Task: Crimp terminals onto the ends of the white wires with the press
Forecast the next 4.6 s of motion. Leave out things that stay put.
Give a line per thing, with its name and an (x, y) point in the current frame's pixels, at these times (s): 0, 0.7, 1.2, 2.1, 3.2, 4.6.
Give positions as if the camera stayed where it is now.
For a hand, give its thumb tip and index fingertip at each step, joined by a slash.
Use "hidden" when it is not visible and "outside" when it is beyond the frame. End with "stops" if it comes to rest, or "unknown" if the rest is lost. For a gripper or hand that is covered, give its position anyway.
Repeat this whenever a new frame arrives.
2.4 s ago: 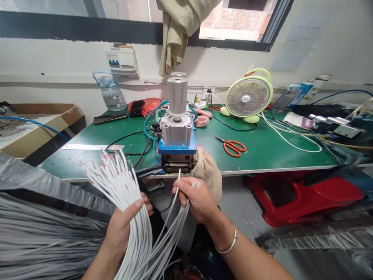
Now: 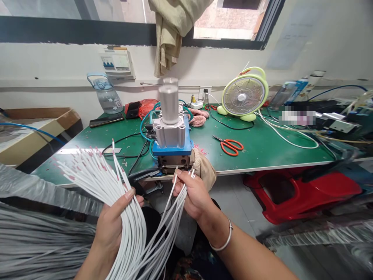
large bundle of white wires with pink tips: (124, 204) (145, 212) (121, 201) (133, 213) (141, 212) (118, 197)
small bunch of white wires: (176, 212) (176, 226) (178, 209) (177, 221) (173, 227) (175, 209)
left hand: (135, 191)/(130, 188) (165, 210)/(160, 201) (121, 177)/(116, 177) (143, 202)/(140, 197) (157, 207)/(151, 204) (128, 180)/(119, 175)
right hand: (178, 169)/(176, 180) (165, 196)/(160, 201) (177, 168)/(174, 170) (175, 176)/(170, 183) (163, 192)/(159, 202) (177, 169)/(173, 171)

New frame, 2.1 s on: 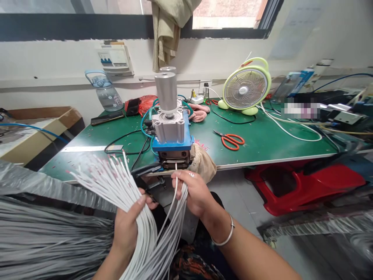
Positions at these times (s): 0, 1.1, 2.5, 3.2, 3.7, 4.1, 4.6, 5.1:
large bundle of white wires with pink tips: (136, 207) (144, 206) (122, 192) (128, 194) (122, 191) (122, 192) (126, 195) (155, 208)
small bunch of white wires: (178, 213) (175, 219) (177, 202) (180, 207) (178, 203) (178, 203) (177, 210) (182, 221)
left hand: (145, 196)/(143, 192) (160, 201)/(154, 198) (131, 176)/(122, 171) (139, 180)/(131, 176) (131, 176)/(124, 172) (132, 176)/(124, 171) (135, 180)/(127, 175) (171, 209)/(162, 204)
right hand: (175, 171)/(172, 178) (165, 187)/(161, 196) (178, 164)/(174, 166) (180, 170)/(176, 176) (180, 166)/(177, 175) (179, 166)/(175, 172) (181, 176)/(176, 185) (175, 186)/(173, 198)

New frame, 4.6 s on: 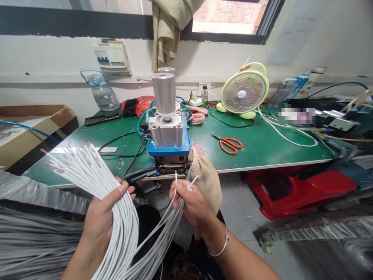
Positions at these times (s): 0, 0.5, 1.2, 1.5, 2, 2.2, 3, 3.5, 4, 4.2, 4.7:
large bundle of white wires with pink tips: (118, 202) (149, 217) (139, 216) (136, 213) (130, 212) (135, 213) (134, 213) (136, 207) (117, 191) (116, 185) (135, 212)
small bunch of white wires: (173, 219) (177, 231) (179, 230) (171, 239) (161, 248) (159, 250) (175, 250) (165, 244) (162, 227) (162, 222) (173, 249)
left hand: (128, 186)/(120, 180) (166, 218)/(157, 212) (155, 209)/(147, 203) (149, 200)/(141, 196) (136, 190)/(129, 190) (140, 189)/(132, 187) (147, 195)/(142, 191) (150, 193)/(146, 192) (119, 164)/(110, 167) (118, 158)/(110, 162) (146, 196)/(138, 193)
right hand: (177, 182)/(173, 192) (171, 193)/(168, 205) (182, 192)/(178, 189) unknown

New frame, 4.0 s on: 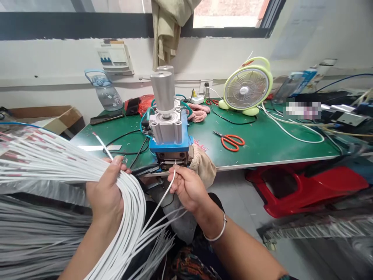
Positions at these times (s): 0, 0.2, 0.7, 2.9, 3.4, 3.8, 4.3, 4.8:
large bundle of white wires with pink tips: (121, 185) (120, 179) (138, 205) (147, 219) (134, 217) (128, 211) (139, 212) (123, 201)
small bunch of white wires: (163, 219) (163, 215) (174, 239) (185, 245) (164, 218) (164, 212) (167, 227) (169, 209)
left hand: (122, 159)/(114, 162) (121, 154)/(114, 158) (149, 190)/(141, 188) (164, 204)/(159, 201) (147, 208)/(142, 203) (141, 202)/(134, 197) (156, 206)/(151, 205) (133, 184)/(125, 180)
right hand: (175, 165)/(170, 170) (177, 164)/(172, 169) (171, 187)/(166, 193) (180, 201)/(176, 200) (171, 171)/(167, 174) (173, 168)/(169, 171) (163, 190)/(157, 191) (176, 164)/(173, 170)

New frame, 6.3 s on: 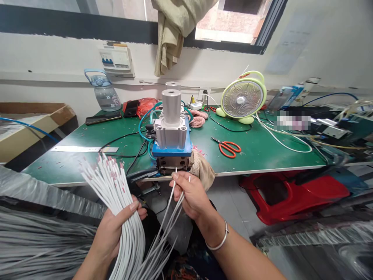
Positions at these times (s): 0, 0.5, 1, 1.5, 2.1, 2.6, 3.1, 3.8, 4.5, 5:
large bundle of white wires with pink tips: (126, 212) (131, 220) (125, 210) (125, 205) (138, 211) (125, 198) (130, 187) (153, 221) (132, 210) (140, 217)
small bunch of white wires: (173, 215) (172, 224) (169, 222) (170, 218) (166, 235) (171, 220) (172, 211) (178, 227) (177, 222) (173, 222)
left hand: (140, 203)/(135, 200) (152, 211)/(143, 214) (138, 195)/(132, 194) (138, 193)/(134, 189) (153, 203)/(150, 202) (131, 176)/(128, 177) (133, 164)/(130, 165) (167, 216)/(165, 211) (139, 196)/(135, 194) (156, 209)/(151, 209)
right hand: (174, 172)/(173, 182) (170, 194)/(173, 199) (172, 180)/(167, 187) (174, 177)/(170, 190) (161, 194)/(157, 207) (173, 176)/(169, 180) (178, 169)/(176, 171) (169, 189)/(166, 200) (174, 180)/(174, 189) (167, 183)/(164, 195)

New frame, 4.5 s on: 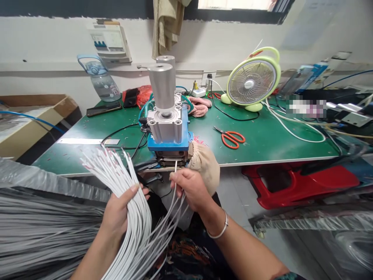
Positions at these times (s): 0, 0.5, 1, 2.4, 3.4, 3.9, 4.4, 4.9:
large bundle of white wires with pink tips: (134, 198) (142, 205) (129, 201) (126, 195) (126, 195) (132, 199) (140, 205) (131, 199)
small bunch of white wires: (175, 212) (171, 211) (171, 202) (170, 205) (171, 202) (172, 211) (172, 213) (171, 206)
left hand: (140, 186)/(137, 184) (156, 198)/(153, 197) (138, 186)/(129, 184) (134, 180)/(129, 178) (133, 178)/(125, 177) (145, 190)/(137, 188) (158, 197)/(150, 201) (141, 186)/(136, 186)
right hand: (173, 172)/(173, 181) (166, 175)/(163, 186) (174, 162)/(169, 166) (176, 161)/(172, 170) (174, 159)/(170, 165) (176, 174)/(168, 182) (168, 182)/(168, 185) (173, 164)/(168, 170)

